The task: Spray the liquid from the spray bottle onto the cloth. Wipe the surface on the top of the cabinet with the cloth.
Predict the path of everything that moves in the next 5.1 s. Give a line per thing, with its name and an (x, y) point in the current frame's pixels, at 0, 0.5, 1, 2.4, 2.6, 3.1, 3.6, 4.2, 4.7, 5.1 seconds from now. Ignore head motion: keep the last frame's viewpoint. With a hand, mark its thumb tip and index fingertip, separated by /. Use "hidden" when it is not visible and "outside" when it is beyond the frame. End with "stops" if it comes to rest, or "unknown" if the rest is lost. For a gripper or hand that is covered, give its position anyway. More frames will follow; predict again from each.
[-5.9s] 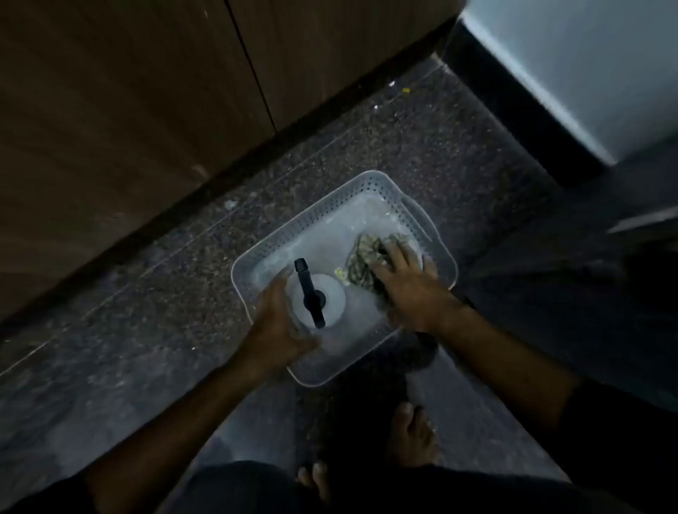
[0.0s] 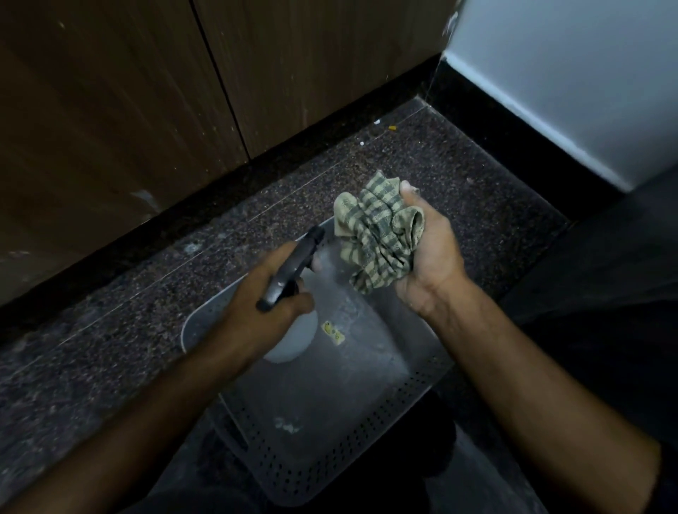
white spray bottle with black trigger: (287, 318) (311, 309) stops
green checkered cloth: (377, 231) (538, 46) hidden hidden hidden hidden hidden hidden hidden hidden
right hand: (400, 191)/(362, 203) outside unknown

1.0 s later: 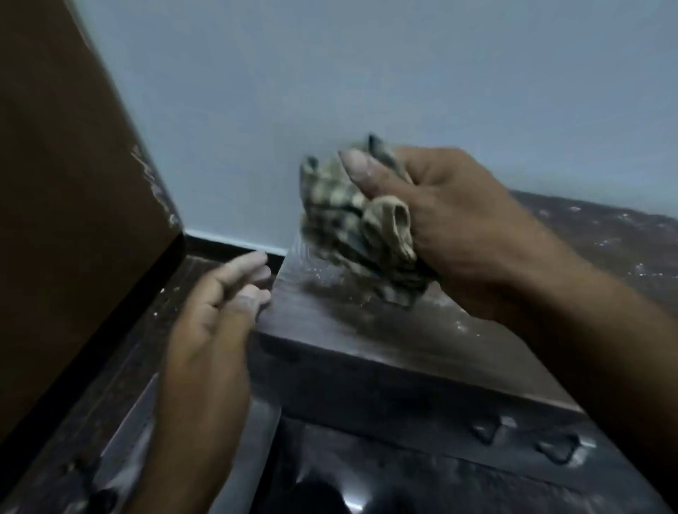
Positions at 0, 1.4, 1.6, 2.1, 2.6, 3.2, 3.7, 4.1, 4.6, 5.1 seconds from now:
green checkered cloth: (360, 225) (528, 351) (604, 333) (550, 337) (540, 318) (541, 259) (506, 245) (528, 266) (546, 351) (548, 268)
left hand: (255, 285)/(270, 252) (465, 357)/(466, 334) (517, 376)/(503, 346) (505, 330)/(517, 309) (495, 288)/(504, 266) (491, 290)/(505, 265) (467, 270)/(464, 245) (448, 296)/(484, 307) (484, 319)/(512, 320) (464, 323)/(503, 302)
right hand: (356, 153)/(369, 212) (516, 375)/(503, 318) (580, 339)/(579, 290) (532, 376)/(519, 327) (539, 329)/(517, 290) (524, 261)/(513, 235) (492, 248)/(479, 228) (511, 279)/(499, 247) (532, 370)/(510, 322) (543, 273)/(525, 251)

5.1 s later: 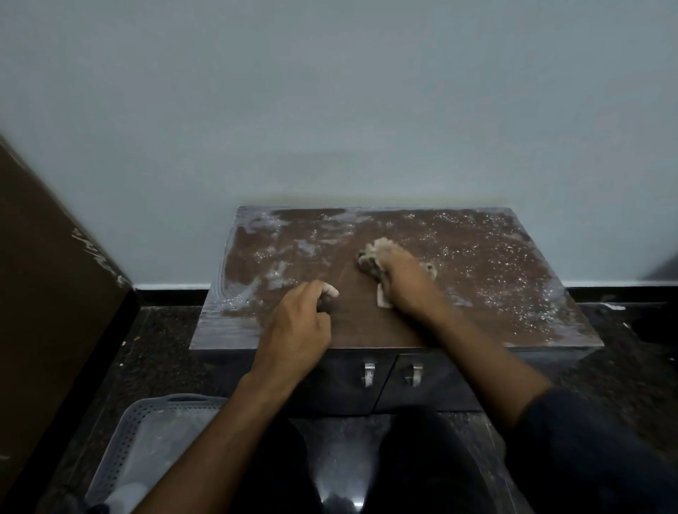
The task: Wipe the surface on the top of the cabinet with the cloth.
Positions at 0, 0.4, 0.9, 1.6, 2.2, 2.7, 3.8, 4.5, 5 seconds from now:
green checkered cloth: (381, 264) (350, 297) (393, 296) (354, 268) (364, 319) (370, 317) (331, 313) (254, 324) (236, 330)
left hand: (317, 312)/(336, 294) (321, 287)/(329, 276) (314, 304)/(328, 294) (307, 292)/(314, 270) (326, 298)/(335, 277) (329, 309)/(340, 292) (262, 324)/(274, 302) (178, 328)/(188, 310) (177, 322)/(186, 306)
right hand: (377, 268)/(368, 255) (348, 308)/(329, 292) (387, 302)/(376, 279) (344, 276)/(334, 266) (365, 331)/(344, 308) (370, 329)/(353, 300) (330, 328)/(313, 301) (258, 341)/(234, 314) (245, 349)/(219, 321)

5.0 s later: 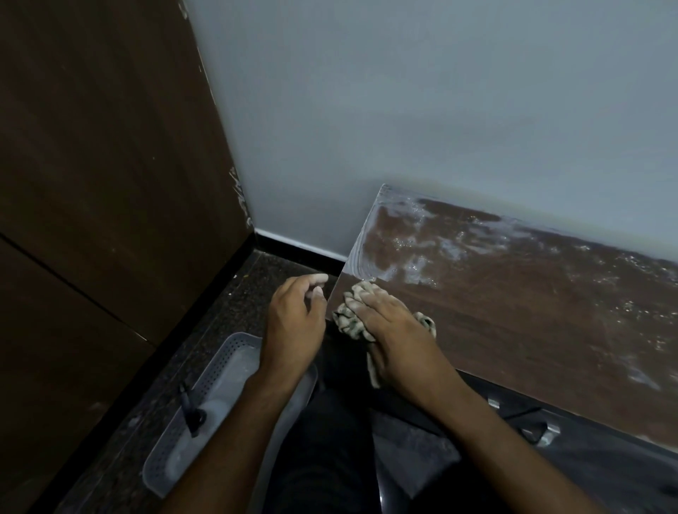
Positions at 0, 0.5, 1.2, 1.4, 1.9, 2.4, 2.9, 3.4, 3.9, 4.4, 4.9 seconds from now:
green checkered cloth: (367, 315) (467, 305) (494, 281) (500, 289) (513, 249) (496, 261) (459, 253) (406, 231) (362, 235) (384, 246) (445, 271)
left hand: (316, 288)/(326, 274) (361, 297)/(373, 287) (438, 302)/(450, 291) (450, 298)/(462, 290) (468, 293)/(478, 283) (452, 287)/(462, 279) (345, 263)/(349, 242) (344, 245)/(339, 224) (331, 236)/(331, 224) (355, 249)/(363, 237) (408, 255)/(420, 245)
right hand: (370, 337)/(352, 300) (469, 322)/(453, 292) (490, 286)/(486, 259) (497, 302)/(488, 272) (508, 252)/(507, 233) (488, 262)/(487, 236) (454, 264)/(450, 232) (401, 239)/(395, 212) (356, 242)/(346, 226) (378, 258)/(370, 232) (442, 285)/(430, 255)

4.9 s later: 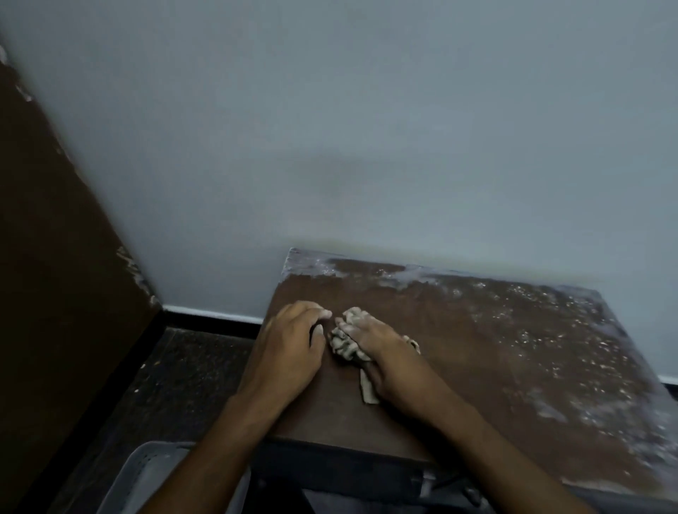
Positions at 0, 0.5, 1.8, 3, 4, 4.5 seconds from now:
green checkered cloth: (357, 338) (431, 287) (410, 279) (268, 317) (295, 260) (370, 268)
left hand: (317, 328)/(328, 315) (385, 310)/(386, 287) (294, 300)/(293, 278) (233, 286)/(247, 268) (267, 286)/(266, 268) (268, 292)/(270, 270)
right hand: (357, 354)/(339, 323) (435, 302)/(427, 279) (409, 296)/(409, 266) (263, 323)/(249, 326) (292, 274)/(291, 247) (369, 287)/(369, 254)

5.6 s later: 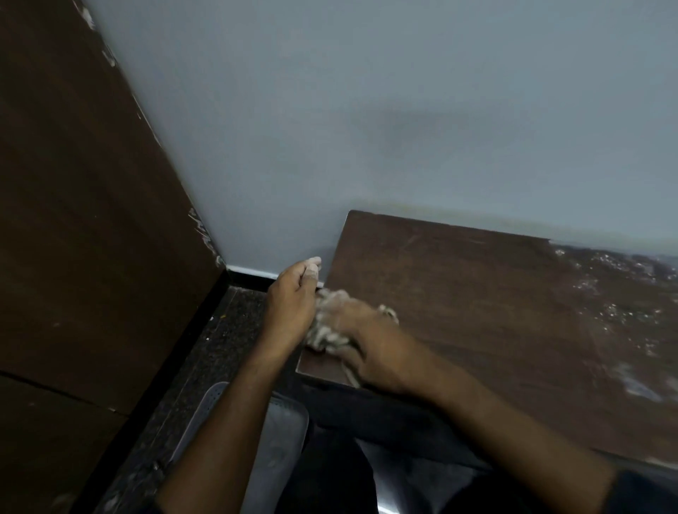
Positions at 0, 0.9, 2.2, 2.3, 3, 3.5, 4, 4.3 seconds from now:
green checkered cloth: (336, 324) (371, 340) (509, 359) (512, 346) (396, 229) (476, 242) (343, 231) (325, 335)
left hand: (310, 266)/(318, 257) (332, 283)/(339, 269) (477, 279)/(482, 257) (478, 276)/(482, 251) (382, 232)/(378, 213) (344, 234)/(340, 221) (309, 251)/(310, 237) (301, 286)/(310, 275)
right hand: (329, 343)/(314, 323) (371, 355)/(359, 325) (519, 369)/(482, 341) (520, 352)/(490, 324) (375, 244)/(375, 227) (476, 251)/(472, 227) (346, 249)/(336, 220) (311, 362)/(301, 328)

